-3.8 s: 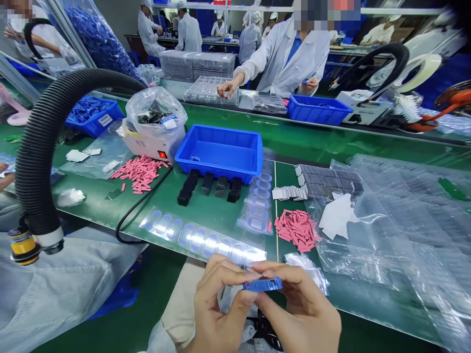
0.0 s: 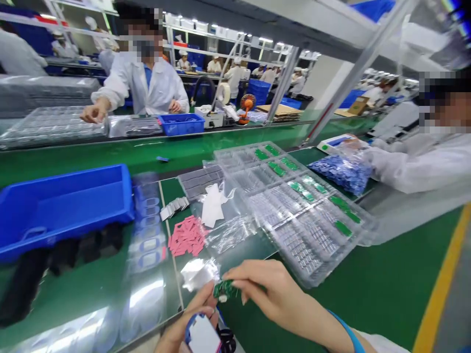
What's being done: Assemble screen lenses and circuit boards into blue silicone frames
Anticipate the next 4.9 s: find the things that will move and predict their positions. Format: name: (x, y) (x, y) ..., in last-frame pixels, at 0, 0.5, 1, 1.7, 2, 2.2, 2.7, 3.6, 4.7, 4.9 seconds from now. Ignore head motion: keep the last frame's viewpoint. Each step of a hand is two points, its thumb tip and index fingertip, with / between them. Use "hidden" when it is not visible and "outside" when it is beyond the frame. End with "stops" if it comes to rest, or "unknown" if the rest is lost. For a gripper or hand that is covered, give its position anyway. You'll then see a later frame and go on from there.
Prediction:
blue silicone frame with screen: hidden (182, 351) (163, 340) (158, 351) (163, 349) (168, 340) (181, 333) (183, 348) (176, 335) (163, 305)
green circuit board: (224, 290) (163, 331) outside outside outside outside outside outside outside (118, 321)
right hand: (237, 278)/(225, 280) (185, 325)/(166, 317) outside/(130, 327) outside outside outside outside outside outside/(124, 344) (136, 318)/(124, 302)

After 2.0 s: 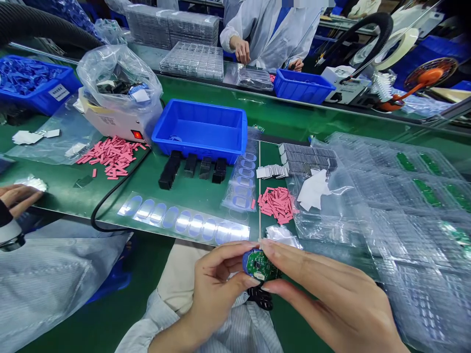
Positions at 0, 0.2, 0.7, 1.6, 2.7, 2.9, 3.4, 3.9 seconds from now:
blue silicone frame with screen: (251, 264) (252, 261) (267, 265) (271, 277) (264, 264) (253, 236) (278, 120) (278, 120)
green circuit board: (261, 265) (260, 262) (270, 271) (275, 280) (269, 256) (256, 227) hidden hidden
left hand: (260, 275)/(251, 249) (261, 273)/(249, 245) (260, 269)/(262, 254) (260, 276)/(275, 257) (267, 268)/(266, 240) (249, 247)/(244, 210) (213, 240)/(221, 225) (209, 256)/(218, 245)
right hand: (275, 281)/(267, 250) (275, 274)/(264, 251) (276, 272)/(270, 264) (275, 281)/(276, 267) (280, 267)/(274, 247) (272, 234)/(263, 217) (280, 121)/(288, 111) (215, 180)/(230, 184)

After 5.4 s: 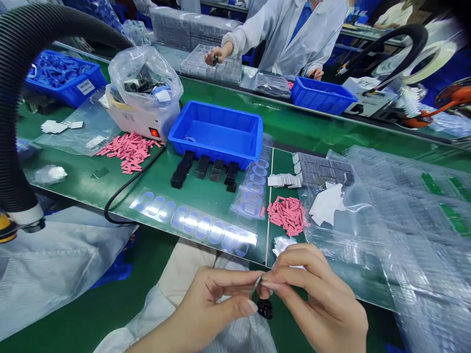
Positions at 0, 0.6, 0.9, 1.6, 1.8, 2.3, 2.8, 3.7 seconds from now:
dark glass screen lens: (256, 287) (254, 270) (247, 260) (265, 297) (268, 297) (272, 301) (276, 308) (247, 256)
clear protective film: hidden (271, 294) (293, 252) hidden hidden hidden hidden hidden
left hand: (260, 305)/(267, 268) (252, 271)/(254, 253) (248, 255)/(247, 241) (271, 321)/(286, 291) (283, 324)/(283, 276) (285, 329)/(285, 278) (291, 342)/(290, 294) (256, 268)/(256, 249)
right hand: (276, 274)/(268, 285) (295, 289)/(288, 298) (294, 255)/(298, 250) (281, 298)/(288, 301) (284, 280)/(283, 292) (286, 281)/(286, 292) (291, 290)/(288, 299) (312, 282)/(311, 281)

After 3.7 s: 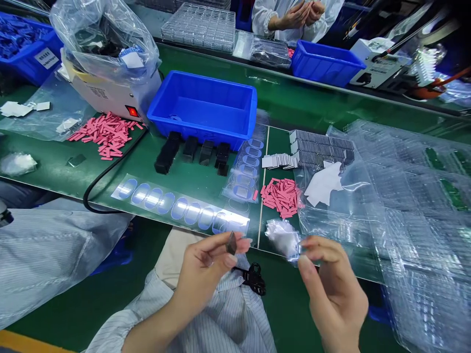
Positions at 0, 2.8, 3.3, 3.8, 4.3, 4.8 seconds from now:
dark glass screen lens: (232, 243) hidden hidden (287, 284) (267, 272) (250, 242)
blue silicone frame: hidden (188, 102) (265, 205) (264, 269) (253, 271) (249, 243)
left hand: (241, 256)/(242, 236) (194, 106)/(193, 105) (247, 195)/(264, 188) (250, 281)/(258, 248) (253, 286)/(244, 234) (246, 263)/(246, 228)

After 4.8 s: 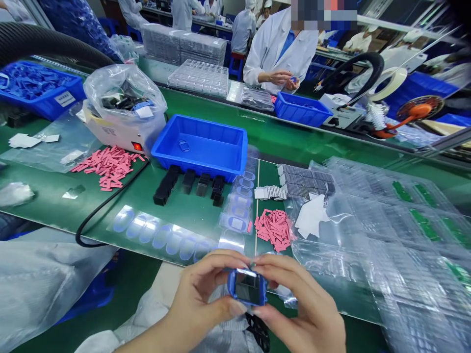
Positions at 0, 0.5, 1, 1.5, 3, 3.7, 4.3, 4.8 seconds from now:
dark glass screen lens: (247, 286) (220, 260) (231, 323) outside outside outside outside (32, 334)
blue silicone frame: (247, 287) (220, 260) (231, 323) outside outside outside outside (32, 335)
white backlight panel: hidden (259, 191) (245, 286) hidden (146, 324) (28, 290) outside (78, 321)
left hand: (244, 309)/(244, 271) (210, 257)/(226, 244) (218, 314)/(248, 309) outside outside outside outside (6, 336)/(49, 307)
right hand: (257, 313)/(256, 278) (261, 195)/(255, 183) (246, 309)/(239, 270) (254, 348)/(243, 324) (155, 323)/(135, 317) (28, 284)/(14, 299) (1, 308)/outside (74, 331)/(73, 316)

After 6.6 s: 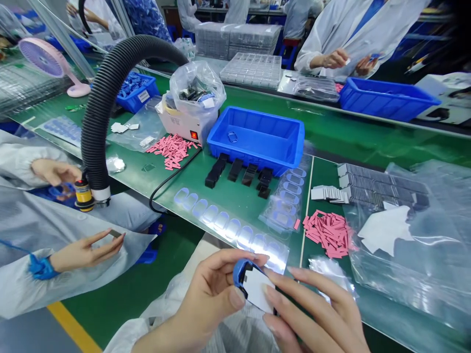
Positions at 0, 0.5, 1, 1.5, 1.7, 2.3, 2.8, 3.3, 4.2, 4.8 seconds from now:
blue silicone frame: (250, 282) (259, 282) (255, 268) (250, 264) (254, 266) (257, 273) (258, 276) (260, 274) (268, 278) (258, 284)
white backlight panel: (259, 289) (262, 282) (256, 267) (250, 263) (254, 264) (257, 271) (257, 274) (260, 273) (262, 273) (251, 280)
pink connector strip: hidden hidden hidden (310, 228) (297, 265) (274, 285) (266, 293) (270, 290) hidden hidden
left hand: (243, 291)/(249, 255) (256, 296)/(257, 258) (246, 266)/(254, 249) (239, 258)/(251, 247) (242, 257)/(258, 249) (246, 266)/(261, 254) (248, 270)/(259, 255) (251, 272)/(262, 254) (258, 288)/(269, 279) (251, 292)/(265, 288)
right hand: (271, 309)/(264, 293) (278, 302)/(266, 293) (305, 234)/(308, 227) (316, 225)/(311, 222) (316, 263)/(302, 262) (297, 278)/(277, 279) (283, 295)/(265, 284) (289, 300)/(274, 278) (270, 287)/(275, 276) (263, 299)/(269, 269)

